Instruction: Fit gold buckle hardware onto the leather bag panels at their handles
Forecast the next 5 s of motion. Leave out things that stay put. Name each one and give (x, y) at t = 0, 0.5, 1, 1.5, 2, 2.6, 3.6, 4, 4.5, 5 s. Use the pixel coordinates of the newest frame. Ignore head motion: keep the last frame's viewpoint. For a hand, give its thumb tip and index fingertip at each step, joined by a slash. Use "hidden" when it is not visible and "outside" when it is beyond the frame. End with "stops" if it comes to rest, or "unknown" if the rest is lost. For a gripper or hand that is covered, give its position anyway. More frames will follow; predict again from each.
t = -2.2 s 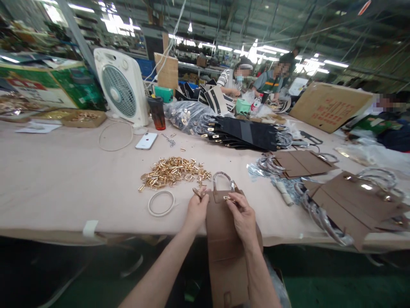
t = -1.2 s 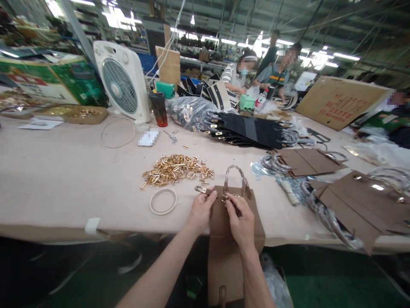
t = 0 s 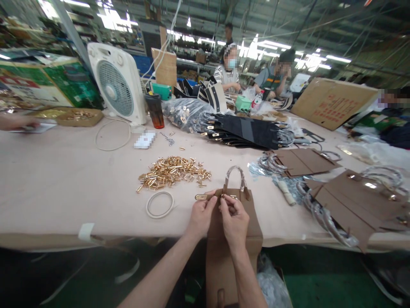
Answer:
gold buckle piece: (223, 196) (222, 197) (221, 197) (222, 195) (222, 196) (225, 197) (222, 197) (221, 197) (220, 197) (212, 199)
right hand: (223, 201)/(223, 196) (221, 204)/(222, 197) (221, 203)/(222, 198) (223, 202)/(222, 195) (223, 201)/(222, 195) (225, 202)/(225, 196) (223, 202)/(223, 197) (222, 203)/(221, 196) (221, 203)/(219, 195) (218, 204)/(214, 196)

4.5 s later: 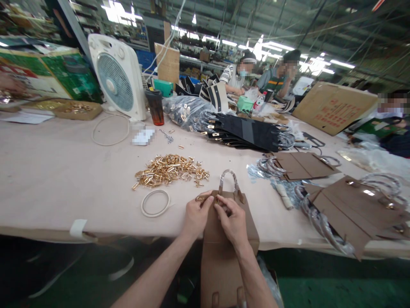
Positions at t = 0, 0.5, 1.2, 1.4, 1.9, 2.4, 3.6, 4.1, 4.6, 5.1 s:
brown leather bag panel with handles: (223, 245) (218, 242) (218, 236) (219, 236) (231, 246) (230, 241) (230, 243) (229, 245) stops
gold buckle piece: (217, 198) (208, 199) hidden hidden hidden hidden hidden hidden hidden hidden
gold buckle piece: hidden hidden hidden (189, 170) (273, 181) (257, 204) (249, 198) (251, 199) (255, 203) (253, 203)
left hand: (212, 197)/(213, 192) (207, 199)/(210, 192) (205, 199)/(207, 196) (206, 197)/(206, 197) (209, 193)/(202, 180) (239, 190)/(243, 189) (241, 196)/(235, 192) (242, 209)/(236, 195) (255, 203)/(248, 201) (250, 210)/(249, 202)
right hand: (217, 205)/(215, 196) (214, 205)/(211, 197) (185, 179)/(183, 181) (190, 171)/(187, 173) (275, 183)/(277, 178) (256, 205)/(256, 200) (249, 199)/(247, 200) (253, 201)/(252, 202) (259, 206)/(258, 206) (254, 207)/(254, 204)

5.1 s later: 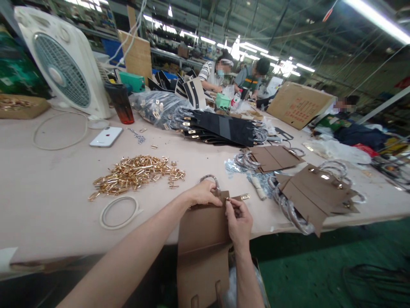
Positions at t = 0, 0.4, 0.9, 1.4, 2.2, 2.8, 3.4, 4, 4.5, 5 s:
brown leather bag panel with handles: (204, 248) (204, 248) (203, 250) (203, 249) (204, 249) (204, 274) outside (231, 268) (211, 251) (211, 253)
right hand: (228, 204)/(229, 201) (227, 203)/(227, 200) (227, 202)/(227, 202) (228, 203)/(228, 202) (227, 204)/(225, 200) (234, 271)/(229, 256) unknown

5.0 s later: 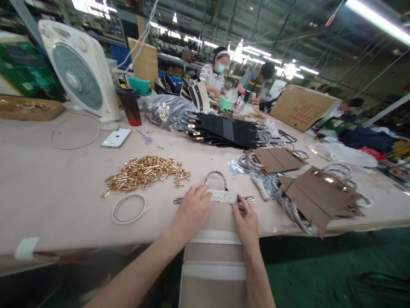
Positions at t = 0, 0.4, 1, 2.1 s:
brown leather bag panel with handles: (215, 250) (214, 248) (213, 243) (224, 225)
left hand: (208, 208)/(212, 195) (222, 209)/(219, 193) (221, 208)/(219, 195) (218, 207)/(220, 190)
right hand: (233, 204)/(237, 195) (234, 205)/(238, 196) (219, 201)/(213, 199) (256, 180)/(253, 177)

